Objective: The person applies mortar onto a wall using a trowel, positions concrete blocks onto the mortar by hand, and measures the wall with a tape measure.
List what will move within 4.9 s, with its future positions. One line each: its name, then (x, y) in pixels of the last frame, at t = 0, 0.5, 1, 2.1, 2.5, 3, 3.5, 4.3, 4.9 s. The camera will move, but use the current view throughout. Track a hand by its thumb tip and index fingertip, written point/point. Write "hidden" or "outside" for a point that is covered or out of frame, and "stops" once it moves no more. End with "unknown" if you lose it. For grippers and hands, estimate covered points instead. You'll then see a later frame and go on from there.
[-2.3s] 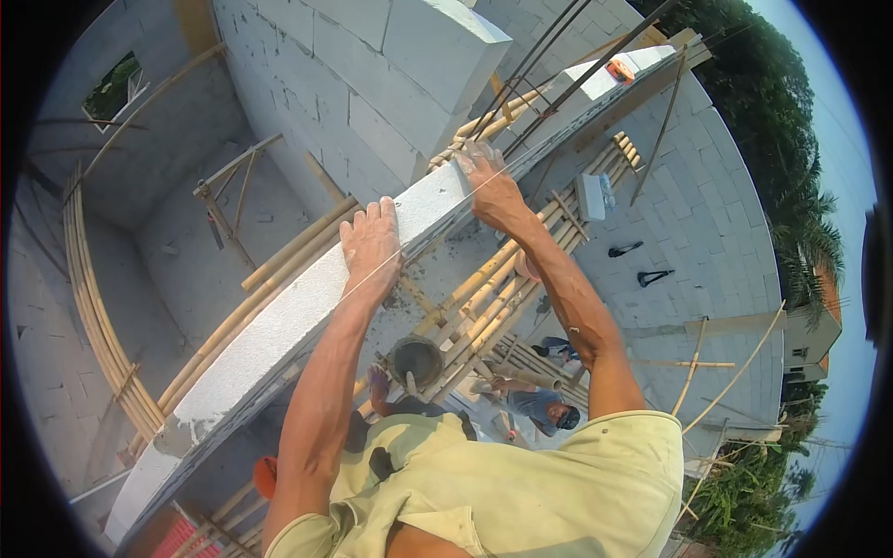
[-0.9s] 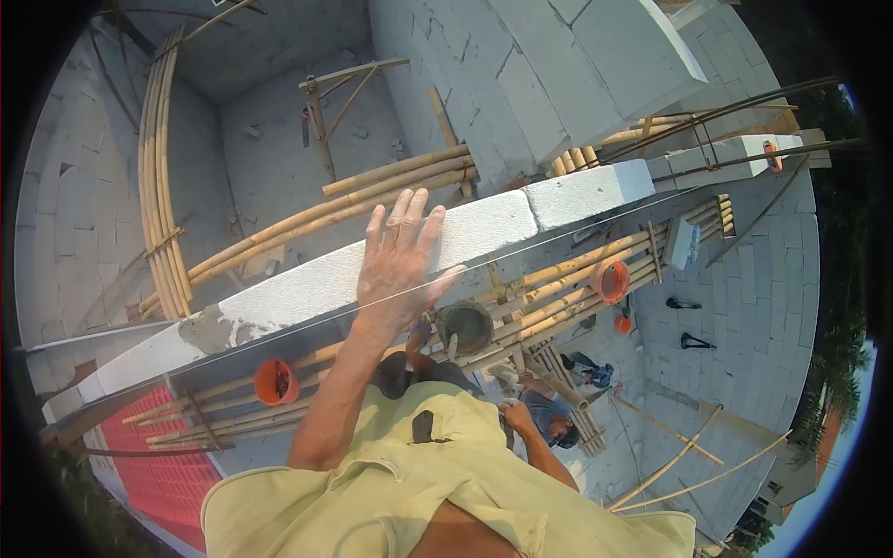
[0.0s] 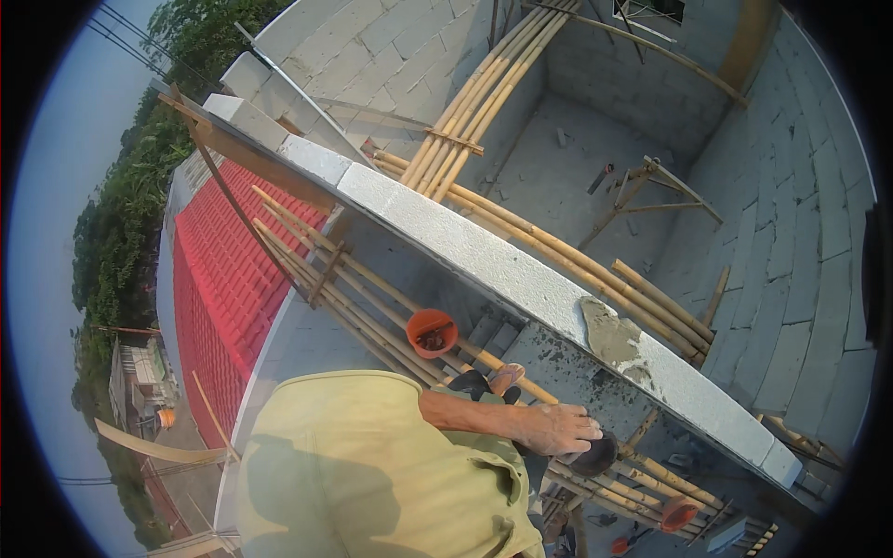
trowel with a pale handle: (579, 453) (579, 453) (579, 453) (582, 449) (582, 469) (633, 513) (639, 438) (284, 131) (285, 133)
left hand: (573, 445)/(588, 439) (468, 395)/(477, 382) (458, 427)/(462, 410) (452, 453)/(460, 434) (463, 439)/(470, 419) (519, 419)/(514, 403) (432, 429)/(427, 432) (380, 408)/(384, 412) (390, 432)/(393, 432)
right hand: (532, 482)/(529, 480) (511, 490)/(511, 488) (561, 458)/(556, 461) (572, 452)/(572, 453) (567, 472)/(568, 470) (610, 523)/(609, 521) (631, 479)/(631, 467) (291, 159)/(299, 157) (293, 146)/(301, 140)

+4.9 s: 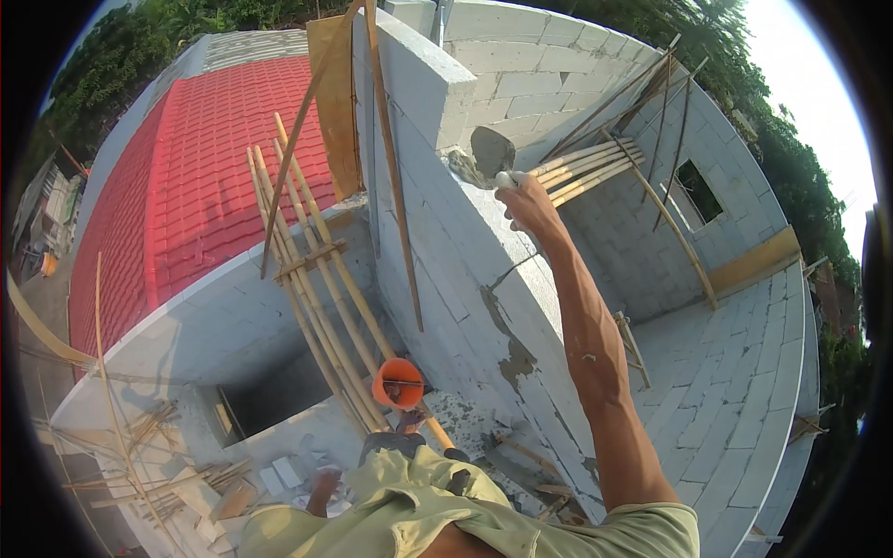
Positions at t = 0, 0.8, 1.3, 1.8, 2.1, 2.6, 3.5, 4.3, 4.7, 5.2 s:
trowel with a pale handle: (495, 159) (475, 136) (454, 156) (536, 337) (527, 498) (476, 551) (441, 557) outside outside (558, 545)
left hand: (341, 468)/(341, 467) (340, 475)/(339, 473) (318, 463)/(323, 464) (336, 424)/(336, 421) (393, 386)/(390, 381) (466, 486)/(463, 483) (503, 524)/(498, 516) (485, 523)/(479, 515) (493, 518)/(498, 515) (515, 516)/(518, 512)
right hand: (506, 188)/(509, 185) (476, 144)/(465, 147) (453, 156)/(432, 159) (504, 393)/(508, 381) (499, 514)/(502, 512) (461, 543)/(456, 542) (428, 553)/(426, 550) (427, 553)/(425, 549) outside outside

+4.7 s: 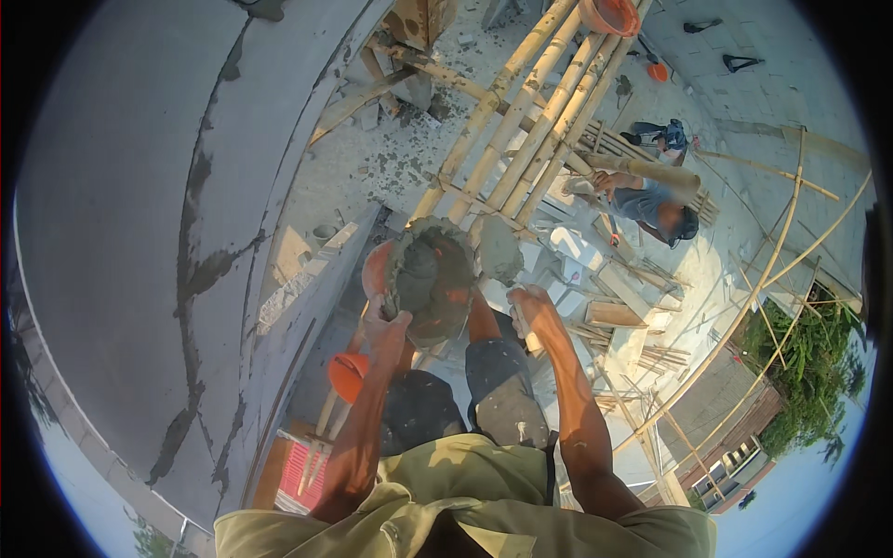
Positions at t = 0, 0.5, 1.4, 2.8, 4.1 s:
trowel with a pale handle: (504, 268) (329, 408) (236, 535) (179, 494) (229, 545)
mortar-coated bucket: (424, 282) (355, 426) (308, 469) (359, 513) (286, 517)
left hand: (405, 311)/(399, 298) (335, 444)/(327, 441) (321, 503)/(316, 498) (373, 533)/(374, 531) (292, 532)/(291, 534)
right hand: (510, 293)/(508, 298) (388, 458)/(401, 432) (257, 550)/(261, 543) (162, 485)/(163, 490) (248, 557)/(247, 547)

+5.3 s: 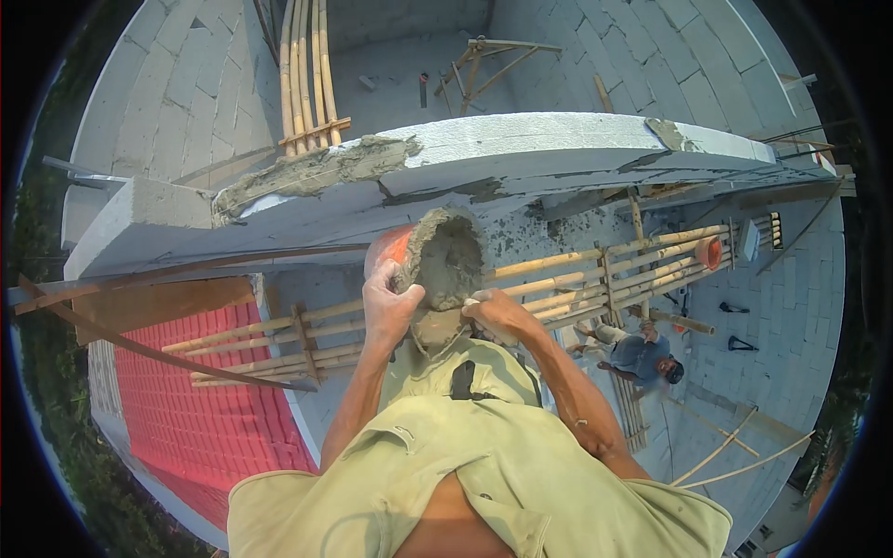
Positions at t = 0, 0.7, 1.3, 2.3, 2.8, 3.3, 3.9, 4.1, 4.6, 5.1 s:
trowel with a pale handle: (449, 318) (467, 142) (525, 171) (407, 189) (457, 167) (420, 196) (423, 284) (426, 304) (442, 201) (515, 204)
mortar-coated bucket: (437, 272) (418, 277) (396, 283) (384, 287) (383, 289) (389, 289) (389, 286) (395, 286) (366, 298) (348, 306)
left hand: (413, 285)/(406, 281) (390, 284)/(385, 276) (369, 292)/(362, 288) (362, 296)/(354, 292) (360, 295)/(350, 294) (364, 295)/(357, 291) (374, 296)/(369, 292) (382, 296)/(373, 296) (343, 312)/(333, 310) (327, 316)/(318, 313)
right hand: (469, 310)/(474, 315) (517, 185)/(518, 157) (534, 193)/(528, 209) (419, 214)/(429, 219) (477, 200)/(477, 213) (442, 228)/(458, 236) (462, 304)/(472, 298) (436, 302)/(442, 304) (464, 248)/(456, 244) (509, 241)/(523, 230)

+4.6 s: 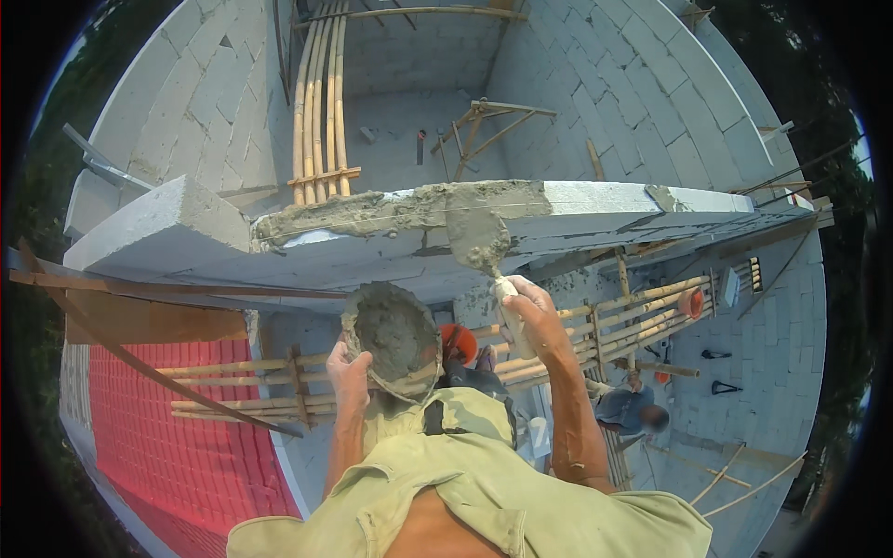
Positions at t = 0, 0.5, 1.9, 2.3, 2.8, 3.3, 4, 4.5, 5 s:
trowel with a pale handle: (486, 251) (533, 258) (330, 284) (219, 244) (244, 248) (246, 249) (186, 254) (296, 330) (422, 340)
mortar-coated bucket: (393, 339) (371, 347) (346, 368) (314, 419) (310, 419) (312, 412) (315, 401) (324, 375) (406, 349)
left hand: (369, 352)/(359, 349) (349, 356)/(340, 352) (331, 391)/(321, 385) (303, 441)/(291, 434) (298, 439)/(285, 432) (297, 429)/(286, 425) (301, 427)/(288, 420) (313, 396)/(305, 385) (379, 360)/(370, 358)
right hand: (505, 293)/(495, 290) (527, 291)/(539, 281) (378, 346)/(351, 334) (206, 303)/(216, 273) (211, 299)/(233, 276) (200, 289)/(216, 277) (168, 322)/(177, 282) (325, 373)/(316, 345) (449, 377)/(453, 372)

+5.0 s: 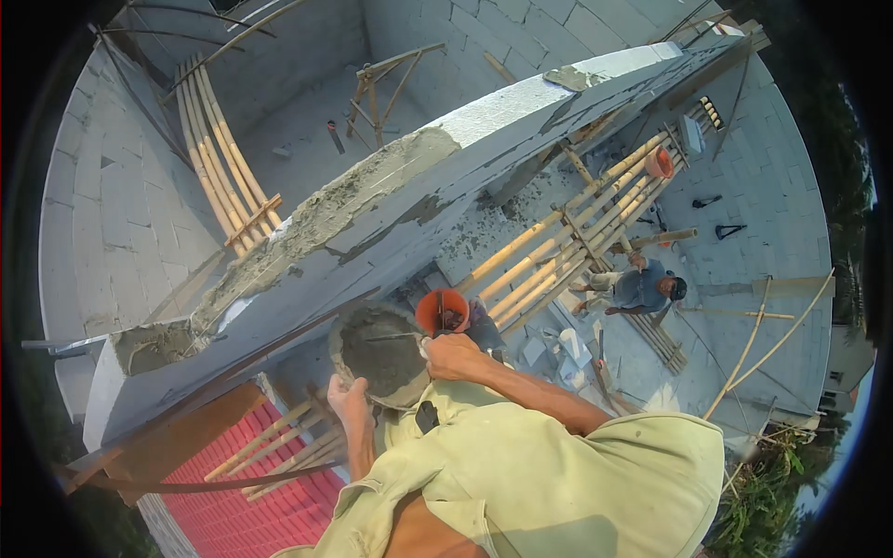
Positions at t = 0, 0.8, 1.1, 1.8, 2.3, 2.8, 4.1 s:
trowel with a pale handle: (391, 339) (392, 277) (333, 252) (268, 328) (386, 329) (459, 307) (556, 257)
mortar-coated bucket: (381, 354) (374, 340) (355, 355) (368, 335) (369, 342) (409, 320) (490, 281)
left hand: (363, 377)/(352, 380) (352, 363)/(344, 357) (338, 374)/(329, 374) (344, 369)/(336, 367) (356, 359)/(349, 355) (402, 327)/(390, 317) (474, 276)/(467, 272)
right hand: (433, 361)/(435, 353) (424, 335)/(416, 328) (373, 293)/(368, 268) (315, 355)/(302, 330) (425, 358)/(420, 340) (466, 325)/(467, 332) (533, 358)/(528, 358)

